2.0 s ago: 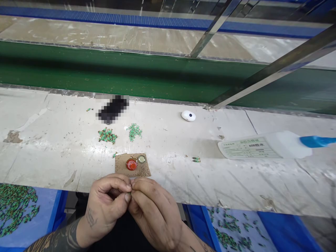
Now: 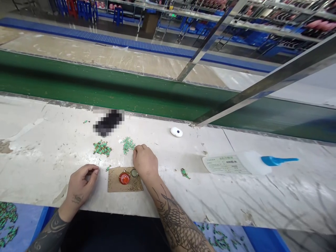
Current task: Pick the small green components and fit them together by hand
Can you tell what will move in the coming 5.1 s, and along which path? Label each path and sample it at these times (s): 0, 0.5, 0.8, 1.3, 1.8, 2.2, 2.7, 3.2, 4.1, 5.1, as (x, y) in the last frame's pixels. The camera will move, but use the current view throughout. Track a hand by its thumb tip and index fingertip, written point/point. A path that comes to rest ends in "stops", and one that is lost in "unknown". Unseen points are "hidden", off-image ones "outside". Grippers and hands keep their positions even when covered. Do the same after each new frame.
tiny light green piece: hidden hidden hidden (136, 149) (122, 174) (119, 188) (120, 190) (122, 192) (133, 184) (130, 182)
left hand: (97, 170)/(98, 169) (98, 170)/(99, 170) (98, 171)/(99, 171) (99, 171)/(100, 171) (108, 182)/(111, 182) (119, 186)/(118, 195) (119, 189)/(120, 193) (121, 189)/(122, 196) (96, 153)/(96, 151) (104, 172)/(108, 169)
right hand: (137, 150)/(135, 152) (133, 150)/(132, 145) (134, 149)/(131, 150) (138, 151)/(136, 150) (126, 175)/(122, 177) (123, 191)/(119, 195) (125, 193)/(118, 192) (127, 195)/(121, 196) (138, 184)/(134, 185) (135, 182)/(132, 183)

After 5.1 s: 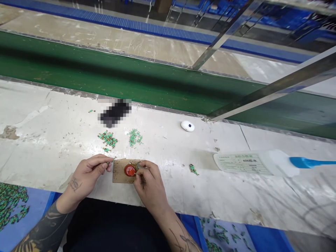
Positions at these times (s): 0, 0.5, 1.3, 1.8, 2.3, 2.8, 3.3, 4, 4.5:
green patterned component: (112, 160) (112, 164) (112, 166) (118, 173) (123, 183) (127, 185) (126, 185) (127, 184) (125, 190)
tiny light green piece: (135, 174) (135, 173) (135, 172) (137, 180) (131, 187) (129, 185) (127, 185) hidden hidden
left hand: (109, 163)/(113, 161) (113, 164)/(113, 162) (115, 167)/(115, 164) (122, 176)/(119, 171) (125, 182)/(126, 178) (128, 186)/(128, 182) (127, 185)/(129, 182) (126, 185)/(129, 183) (125, 187)/(124, 188)
right hand: (141, 174)/(137, 175) (140, 173)/(136, 175) (140, 172)/(137, 173) (143, 180)/(140, 181) (136, 187)/(133, 192) (133, 186)/(129, 189) (131, 186)/(127, 189) (132, 188)/(126, 190) (131, 192)/(127, 196)

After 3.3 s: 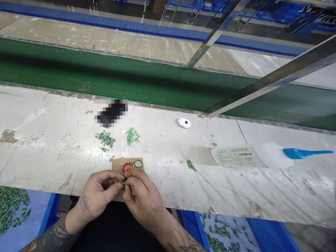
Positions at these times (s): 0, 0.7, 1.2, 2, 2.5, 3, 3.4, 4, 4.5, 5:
green patterned component: (123, 183) (124, 182) (121, 188) (124, 190) (125, 188) (124, 190) (125, 189) (128, 191) (127, 191) (125, 193)
left hand: (124, 183)/(126, 180) (122, 183)/(125, 180) (122, 184)/(120, 186) (126, 191)/(123, 187) (124, 190)/(126, 190) (124, 190)/(123, 193) (125, 190)/(124, 193) (127, 190)/(130, 192) (126, 191)/(128, 198) (123, 195)/(125, 205)
right hand: (128, 183)/(124, 187) (129, 186)/(122, 187) (128, 190)/(123, 193) (130, 194)/(124, 194) (129, 196)/(124, 192) (129, 200)/(122, 193) (130, 200)/(121, 195) (131, 191)/(131, 191) (128, 193)/(131, 196) (124, 194)/(130, 201)

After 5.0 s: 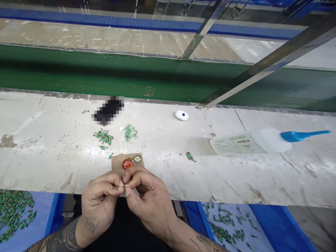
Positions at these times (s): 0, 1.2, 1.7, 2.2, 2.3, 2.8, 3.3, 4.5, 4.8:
green patterned component: (124, 188) (132, 183) hidden hidden hidden hidden hidden hidden hidden
tiny light green piece: hidden hidden hidden hidden hidden (123, 173) (127, 179) (136, 171) (133, 168)
left hand: (122, 189)/(124, 199) (129, 180)/(125, 171) unknown
right hand: (123, 188)/(128, 194) (133, 184)/(129, 182) (173, 157)/(173, 152) (136, 138)/(136, 138) (140, 138)/(136, 140) (124, 175)/(123, 178) (130, 179)/(128, 181) (140, 170)/(136, 172) (138, 168)/(135, 171)

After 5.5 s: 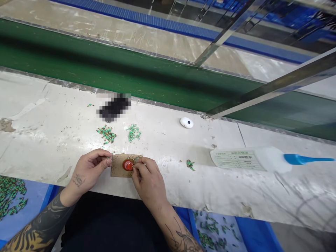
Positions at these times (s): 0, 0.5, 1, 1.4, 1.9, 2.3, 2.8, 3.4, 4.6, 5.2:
green patterned component: (110, 157) (112, 160) (114, 163) (120, 173) (126, 176) (126, 177) (125, 177) (127, 180) (129, 187) (131, 188)
tiny light green piece: (133, 167) (137, 168) (137, 167) (131, 176) (128, 176) (128, 176) hidden hidden hidden hidden
left hand: (113, 159)/(112, 156) (113, 160)/(113, 156) (115, 164)/(114, 161) (126, 176)/(123, 171) (129, 180)/(128, 172) (129, 180)/(130, 173) (127, 180)/(128, 172) (127, 178)/(128, 175) (130, 186)/(134, 184) (130, 187)/(135, 186)
right hand: (137, 167)/(133, 169) (142, 169)/(138, 171) (141, 169)/(138, 172) (135, 177)/(131, 179) (132, 177)/(128, 180) (132, 177)/(128, 181) (130, 177)/(126, 180) (131, 182)/(128, 182) (132, 191)/(127, 191) (133, 192)/(128, 189)

